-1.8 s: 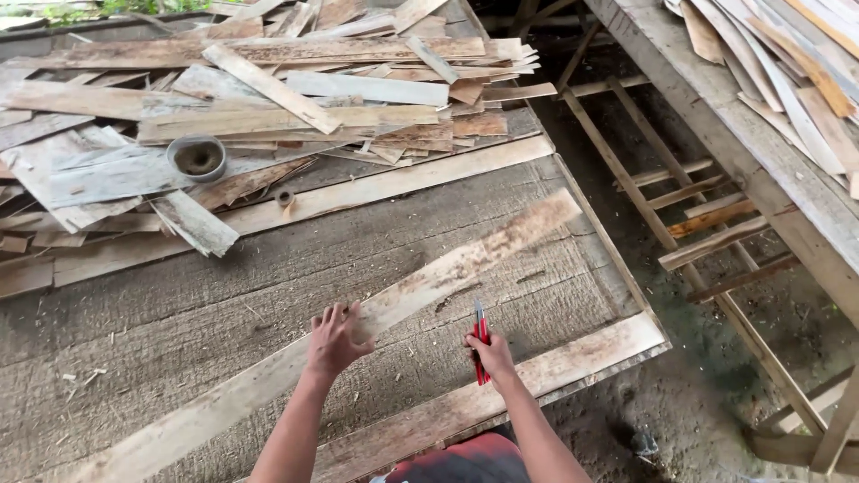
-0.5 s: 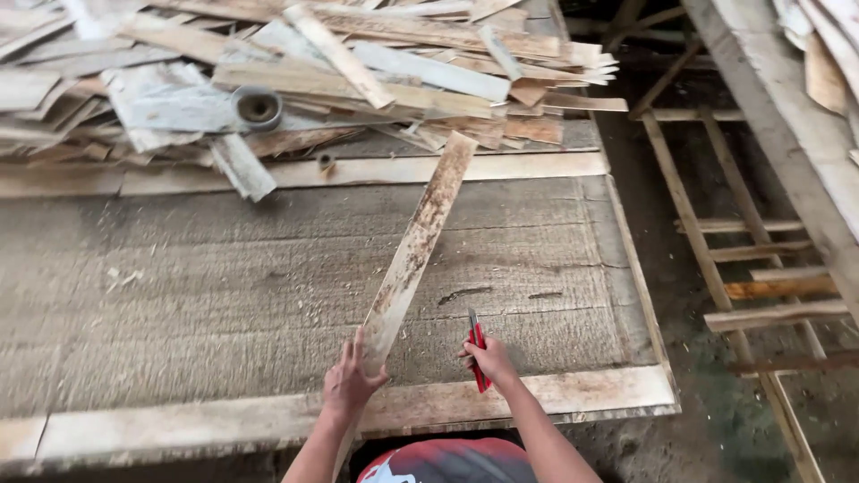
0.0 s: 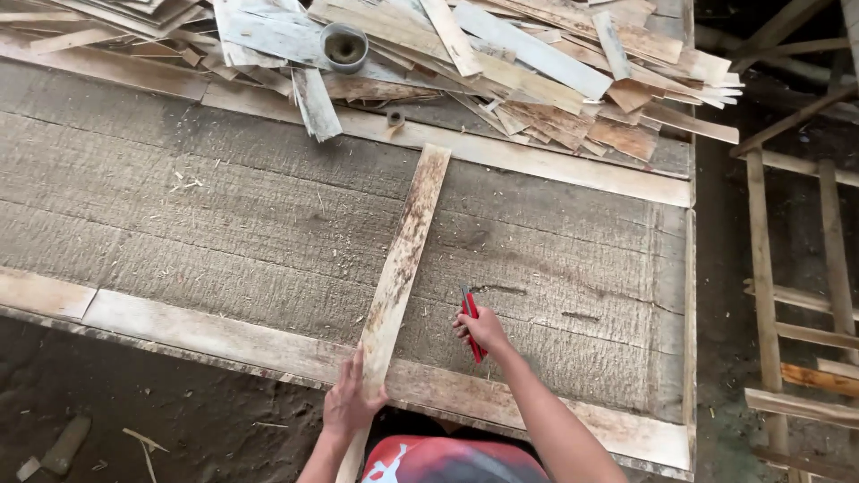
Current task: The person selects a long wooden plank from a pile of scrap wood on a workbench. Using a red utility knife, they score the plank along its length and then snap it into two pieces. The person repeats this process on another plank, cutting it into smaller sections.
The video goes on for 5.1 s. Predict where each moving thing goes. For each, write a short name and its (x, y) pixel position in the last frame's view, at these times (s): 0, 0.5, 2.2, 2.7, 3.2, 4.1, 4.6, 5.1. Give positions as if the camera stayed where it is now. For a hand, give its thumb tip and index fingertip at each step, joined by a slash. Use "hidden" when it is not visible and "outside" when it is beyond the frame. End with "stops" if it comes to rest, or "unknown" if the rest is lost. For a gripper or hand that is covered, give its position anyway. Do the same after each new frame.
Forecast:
long thin wooden plank: (383, 329) (359, 332) hidden hidden (383, 249) (361, 333) (354, 366) (358, 377)
red utility knife: (472, 323) (464, 325) (436, 166) (438, 164) (440, 166) (425, 303) (426, 348) (435, 351)
right hand: (459, 316)/(456, 317) (452, 320)/(448, 319) (448, 183)/(438, 151) (447, 180)/(435, 151) (453, 179)/(438, 151) (426, 315)/(421, 278) (424, 362)/(421, 332) (427, 366)/(430, 342)

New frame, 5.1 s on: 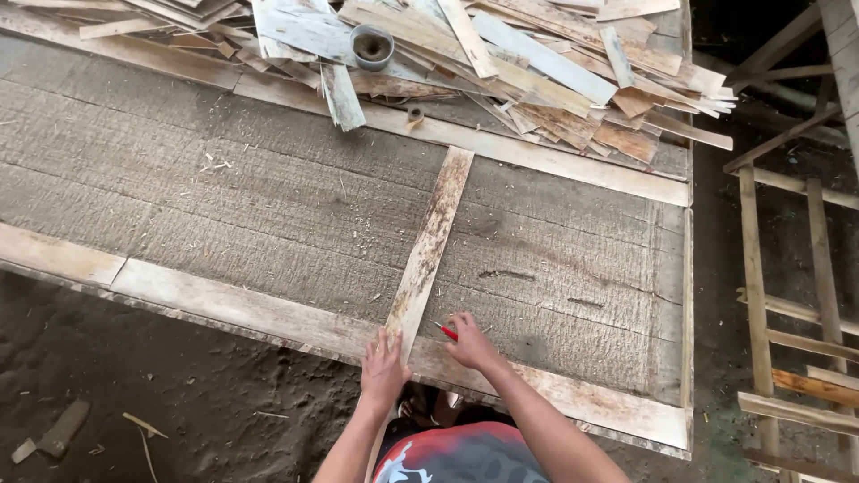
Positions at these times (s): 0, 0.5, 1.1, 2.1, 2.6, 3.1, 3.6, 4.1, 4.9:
long thin wooden plank: (403, 322) (392, 326) (353, 368) (353, 368) (353, 368) (353, 368) (382, 364) (406, 322) (358, 220)
red utility knife: (450, 333) (450, 335) (418, 332) (400, 332) (402, 332) (414, 334) (448, 333) (485, 321) (485, 268)
left hand: (410, 370)/(398, 330) (409, 371)/(397, 331) (406, 371)/(398, 339) (409, 372)/(396, 340) (411, 369)/(397, 340) (412, 366)/(398, 339) (408, 363)/(396, 336) (419, 334)/(424, 294) (399, 232)/(432, 230)
right hand: (442, 346)/(445, 325) (441, 346)/(445, 328) (419, 343)/(426, 343) (403, 336)/(409, 339) (407, 337)/(411, 338) (422, 341)/(425, 343) (446, 344)/(454, 346) (479, 327)/(482, 337) (479, 271)/(476, 282)

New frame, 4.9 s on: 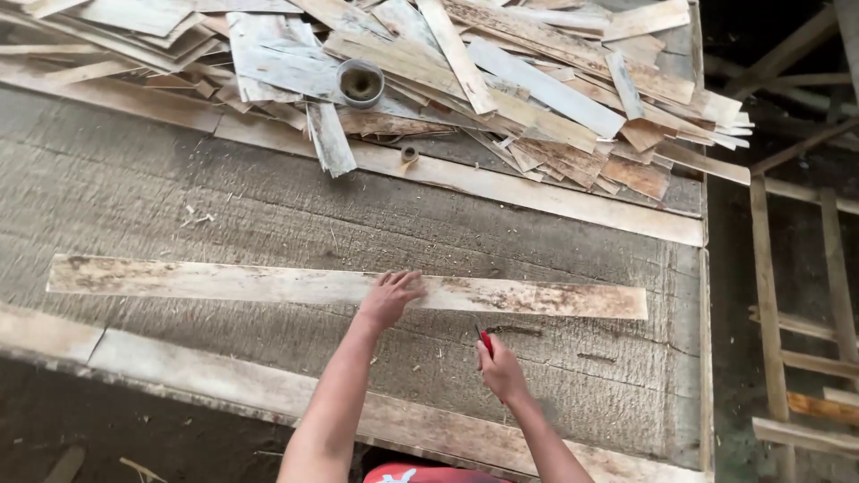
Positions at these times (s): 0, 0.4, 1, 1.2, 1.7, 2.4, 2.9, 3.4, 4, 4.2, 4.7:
long thin wooden plank: (346, 288) (331, 276) stops
red utility knife: (486, 341) (428, 291) (419, 281) (421, 282) (421, 281) (420, 280) (419, 278) (418, 287) (416, 310) (423, 299) (422, 282)
left hand: (392, 298)/(427, 292) (407, 294)/(417, 269) (406, 290)/(411, 264) stops
right hand: (479, 345)/(476, 356) (420, 299)/(425, 310) (415, 291)/(417, 298) (415, 293)/(418, 300) (414, 294)/(418, 299) (411, 295)/(417, 297) (402, 291)/(415, 296) (404, 303)/(413, 307) (406, 327)/(411, 329) (417, 310)/(420, 316) (414, 293)/(419, 301)

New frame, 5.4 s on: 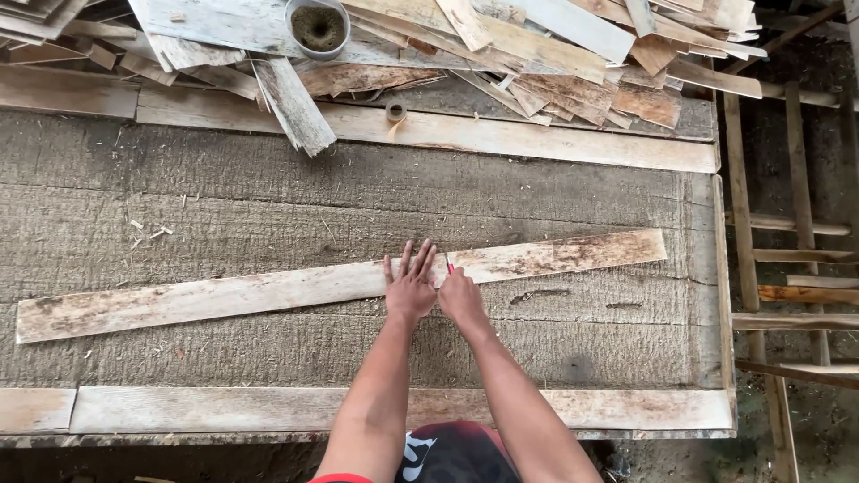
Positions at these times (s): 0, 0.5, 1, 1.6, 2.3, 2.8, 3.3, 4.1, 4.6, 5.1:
red utility knife: (451, 268) (448, 268) (449, 266) (453, 297) (451, 269) (450, 268) (448, 264) (452, 288) (459, 269) (449, 264)
right hand: (448, 284)/(449, 288) (445, 281)/(447, 287) (435, 287)/(443, 289) (449, 320)/(450, 318) (450, 282)/(452, 286) (448, 284)/(451, 287) (442, 286)/(447, 291) (447, 312)/(452, 319) (455, 280)/(458, 283) (444, 276)/(449, 282)

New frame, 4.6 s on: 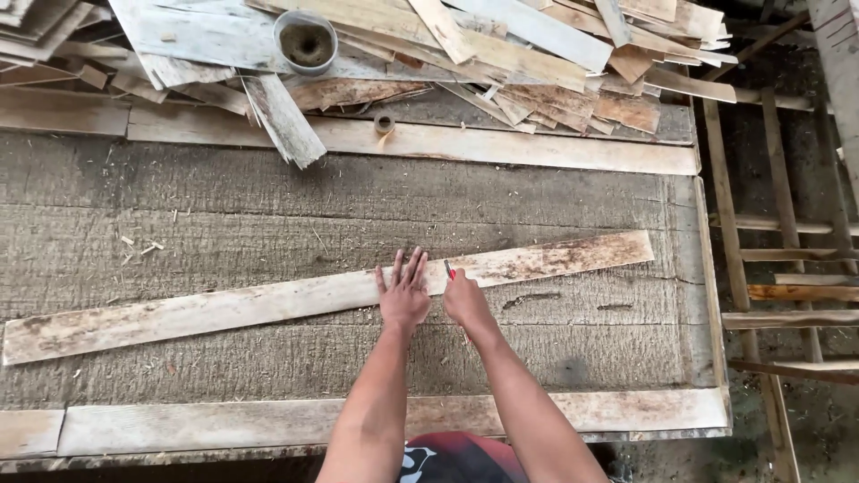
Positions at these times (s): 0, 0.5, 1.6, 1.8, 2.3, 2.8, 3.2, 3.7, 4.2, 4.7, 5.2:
red utility knife: (451, 274) (441, 270) (439, 274) (440, 289) (490, 333) (523, 304) (532, 289) (535, 282) (527, 282) (464, 288) (440, 267)
left hand: (422, 287)/(424, 254) (419, 285)/(423, 252) (416, 285)/(422, 253) (418, 286)/(422, 253) (424, 290)/(427, 260) (435, 304)/(427, 281) (432, 302)/(431, 272) (436, 301)/(429, 271) (428, 299)/(422, 271) (431, 293)/(423, 260) (428, 289)/(422, 258)
right hand: (447, 284)/(451, 288) (437, 281)/(442, 288) (436, 295)/(440, 298) (437, 316)/(439, 317) (477, 320)/(475, 325) (519, 279)/(517, 285) (525, 274)/(531, 280) (529, 264)/(535, 274) (517, 261)/(521, 272) (453, 279)/(453, 290) (436, 280)/(442, 285)

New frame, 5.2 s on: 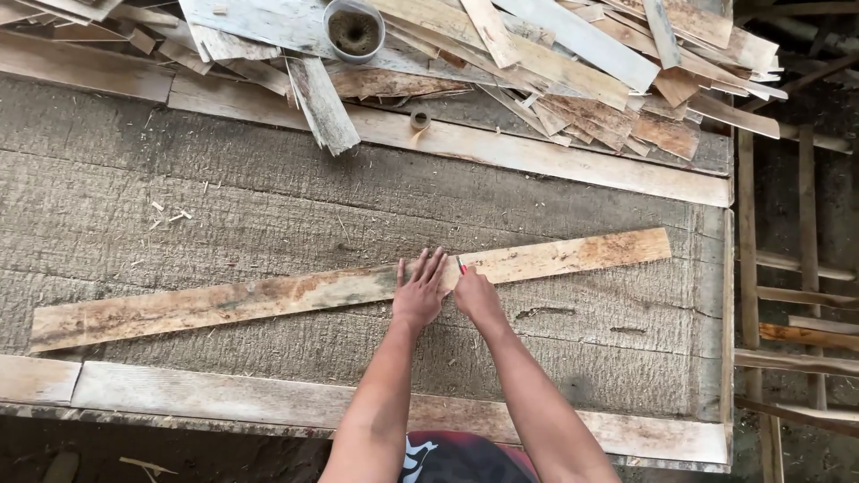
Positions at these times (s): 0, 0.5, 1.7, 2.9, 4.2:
long thin wooden plank: (357, 286) (357, 286) (357, 286) (357, 286) (382, 292)
red utility knife: (463, 270) (462, 269) (462, 279) (473, 320) (531, 311)
left hand: (449, 289)/(446, 258) (448, 288)/(446, 258) (445, 288)/(447, 255) (454, 285)/(451, 252) (480, 303)/(470, 267)
right hand: (459, 282)/(462, 287) (453, 283)/(460, 286) (455, 299)/(459, 300) (470, 327)/(472, 317) (529, 291)/(532, 299)

